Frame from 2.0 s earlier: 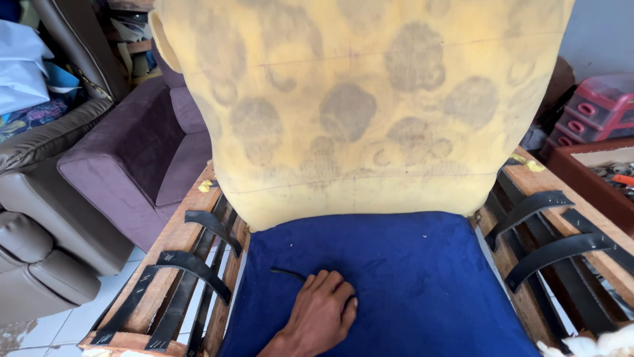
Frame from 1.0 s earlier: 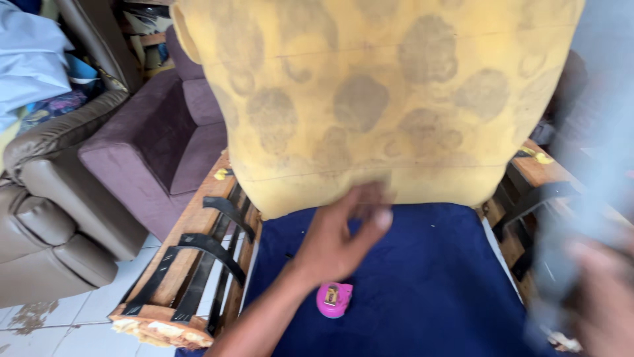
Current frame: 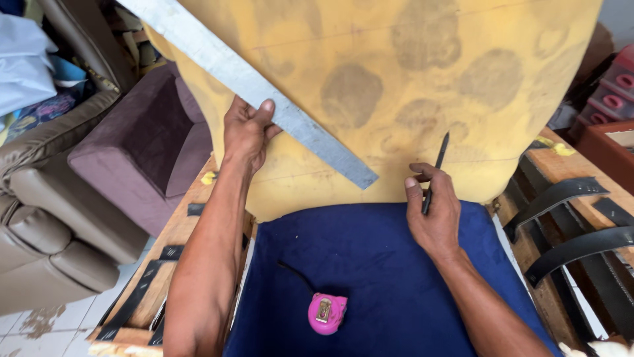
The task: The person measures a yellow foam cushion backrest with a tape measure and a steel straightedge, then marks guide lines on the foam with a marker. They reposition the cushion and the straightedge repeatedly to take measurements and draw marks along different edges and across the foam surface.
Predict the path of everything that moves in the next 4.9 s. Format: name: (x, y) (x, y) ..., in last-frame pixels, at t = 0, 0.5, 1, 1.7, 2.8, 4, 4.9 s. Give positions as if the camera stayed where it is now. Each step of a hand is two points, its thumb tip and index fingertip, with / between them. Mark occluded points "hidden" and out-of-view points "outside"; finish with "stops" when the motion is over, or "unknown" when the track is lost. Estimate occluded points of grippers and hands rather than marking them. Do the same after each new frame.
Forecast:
steel straightedge: (253, 89) (259, 88) (266, 83) (281, 77) (282, 89) (306, 81) (321, 71)
black marker pencil: (436, 173) (437, 173) (427, 176) (292, 76) (386, 197) (410, 190) (402, 171)
left hand: (271, 100)/(268, 84) (275, 101)/(273, 90) (282, 95)/(278, 84) (293, 90)/(288, 77) (285, 92)/(282, 80) (305, 90)/(299, 82) (315, 90)/(310, 79)
right hand: (410, 180)/(416, 166) (414, 179)/(420, 165) (405, 181)/(409, 167) (288, 87)/(284, 63) (385, 206)/(381, 185) (404, 197)/(404, 178) (396, 176)/(399, 153)

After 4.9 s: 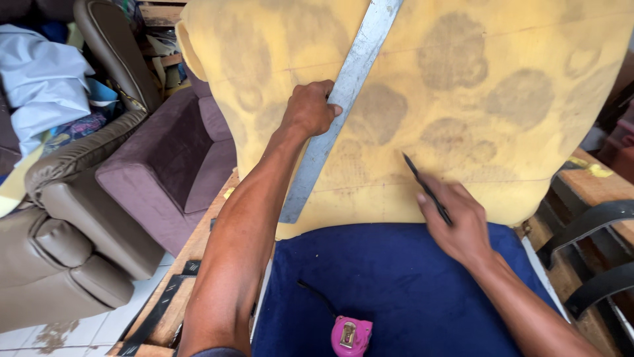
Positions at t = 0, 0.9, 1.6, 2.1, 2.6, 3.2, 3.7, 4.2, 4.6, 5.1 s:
steel straightedge: (345, 91) (348, 100) (352, 99) (352, 98) (354, 91) (355, 88) (327, 76) (346, 59) (352, 65) (353, 66)
black marker pencil: (428, 189) (384, 87) (371, 112) (322, 215) (345, 170) (437, 31) (557, 182) (609, 192) (610, 192) (600, 194)
left hand: (338, 109)/(334, 99) (345, 107)/(341, 88) (345, 107)/(343, 88) (346, 107)/(344, 87) (344, 108)/(341, 91) (345, 107)/(342, 87) (332, 87)/(335, 65) (380, 115)/(381, 102) (385, 111)/(383, 96) (386, 109)/(384, 100)
right hand: (421, 195)/(425, 172) (378, 96)/(386, 72) (364, 123)/(370, 106) (323, 227)/(322, 209) (339, 175)/(337, 170) (438, 32)/(430, 33) (559, 175)/(547, 161) (611, 187)/(598, 170) (614, 188)/(598, 172) (604, 189)/(589, 174)

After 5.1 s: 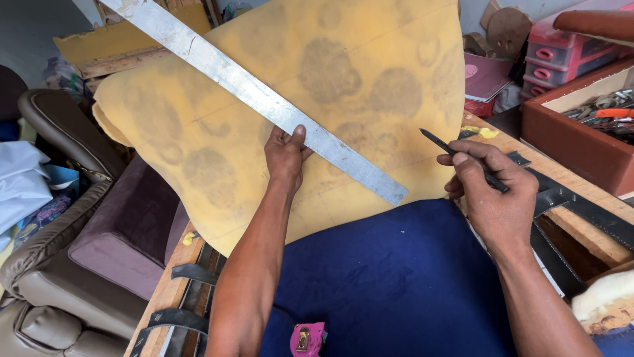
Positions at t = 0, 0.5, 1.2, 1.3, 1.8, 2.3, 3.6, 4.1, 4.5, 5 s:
steel straightedge: (261, 99) (268, 102) (277, 107) (277, 107) (284, 110) (294, 112) (303, 112) (269, 109) (317, 109) (325, 107)
black marker pencil: (463, 160) (455, 165) (448, 169) (447, 169) (434, 174) (411, 176) (398, 182) (431, 192) (427, 198) (426, 197)
left hand: (301, 128)/(300, 119) (303, 127)/(299, 118) (302, 125)/(301, 117) (302, 124)/(302, 117) (304, 124)/(302, 117) (309, 121)/(303, 111) (315, 123)/(306, 112) (287, 128)/(286, 115) (315, 123)/(314, 106) (323, 116)/(320, 103)
right hand: (462, 155)/(452, 145) (452, 161)/(444, 151) (445, 165)/(438, 155) (444, 166)/(436, 155) (432, 170)/(424, 162) (404, 172)/(400, 161) (406, 198)/(397, 180) (424, 201)/(427, 180) (420, 202)/(422, 184) (420, 203)/(421, 184)

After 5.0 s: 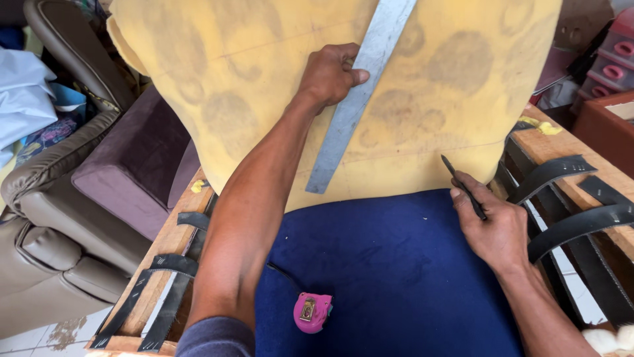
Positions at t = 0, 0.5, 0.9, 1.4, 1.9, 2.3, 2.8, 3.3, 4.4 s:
steel straightedge: (369, 67) (371, 65) (371, 63) (374, 60) (381, 61) (384, 61) (385, 54) (384, 52) (292, 37)
black marker pencil: (464, 187) (463, 189) (462, 190) (438, 84) (404, 70) (350, 172) (384, 116) (366, 156) (508, 137)
left hand: (365, 77)/(364, 61) (369, 75)/(368, 59) (367, 74)/(365, 59) (372, 71)/(368, 54) (380, 67)/(374, 51) (380, 67)/(375, 51) (380, 67)/(375, 51) (380, 66)/(376, 48) (326, 86)/(326, 69)
right hand: (455, 193)/(460, 173) (454, 193)/(460, 173) (453, 196)/(460, 176) (428, 92)/(441, 67) (395, 84)/(406, 55) (347, 195)/(350, 172) (376, 127)/(372, 127) (364, 161)/(360, 157) (510, 134)/(502, 124)

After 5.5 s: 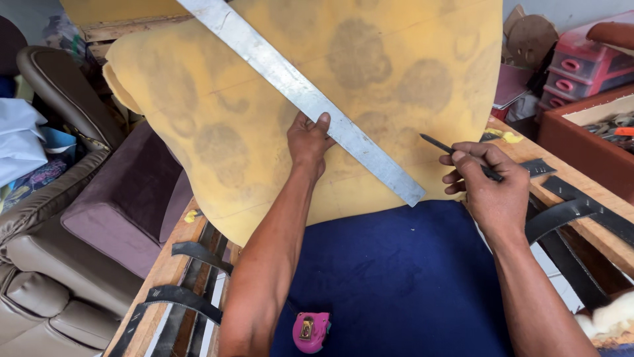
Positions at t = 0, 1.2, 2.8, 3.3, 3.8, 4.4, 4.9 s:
pink tape measure: (310, 331) (310, 331) (320, 331) (303, 325) (347, 305) (384, 212) (374, 183)
steel straightedge: (297, 89) (332, 102) hidden hidden outside stops
black marker pencil: (461, 158) (346, 106) hidden hidden hidden (445, 220) (477, 186)
left hand: (327, 114)/(323, 107) (337, 111)/(328, 107) (342, 337)/(329, 292) (321, 320)/(306, 292) (357, 303)/(360, 283) (394, 208)/(382, 198) (382, 180)/(371, 183)
right hand: (460, 155)/(454, 148) (353, 124)/(346, 105) unknown

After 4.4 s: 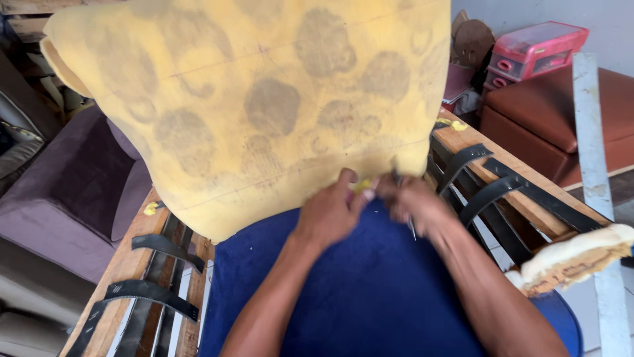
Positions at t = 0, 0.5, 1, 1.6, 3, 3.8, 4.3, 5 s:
pink tape measure: (352, 193) (342, 170) (352, 168) (350, 164) (350, 162) (350, 162) (350, 162) (329, 126)
black marker pencil: (404, 201) (430, 170) (418, 184) (420, 176) (490, 163) (457, 125) (475, 113) (495, 111)
left hand: (359, 191)/(348, 183) (347, 167)/(336, 170) (355, 166)/(347, 168) (355, 161)/(344, 165) (355, 159)/(346, 161) (354, 160)/(344, 163) (353, 161)/(343, 163) (332, 120)/(321, 127)
right hand: (387, 184)/(385, 195) (420, 146)/(417, 154) (413, 151)/(413, 161) (413, 146)/(411, 157) (482, 128)/(459, 140) (447, 130)/(447, 123) (456, 120)/(453, 115) (477, 105)/(477, 95)

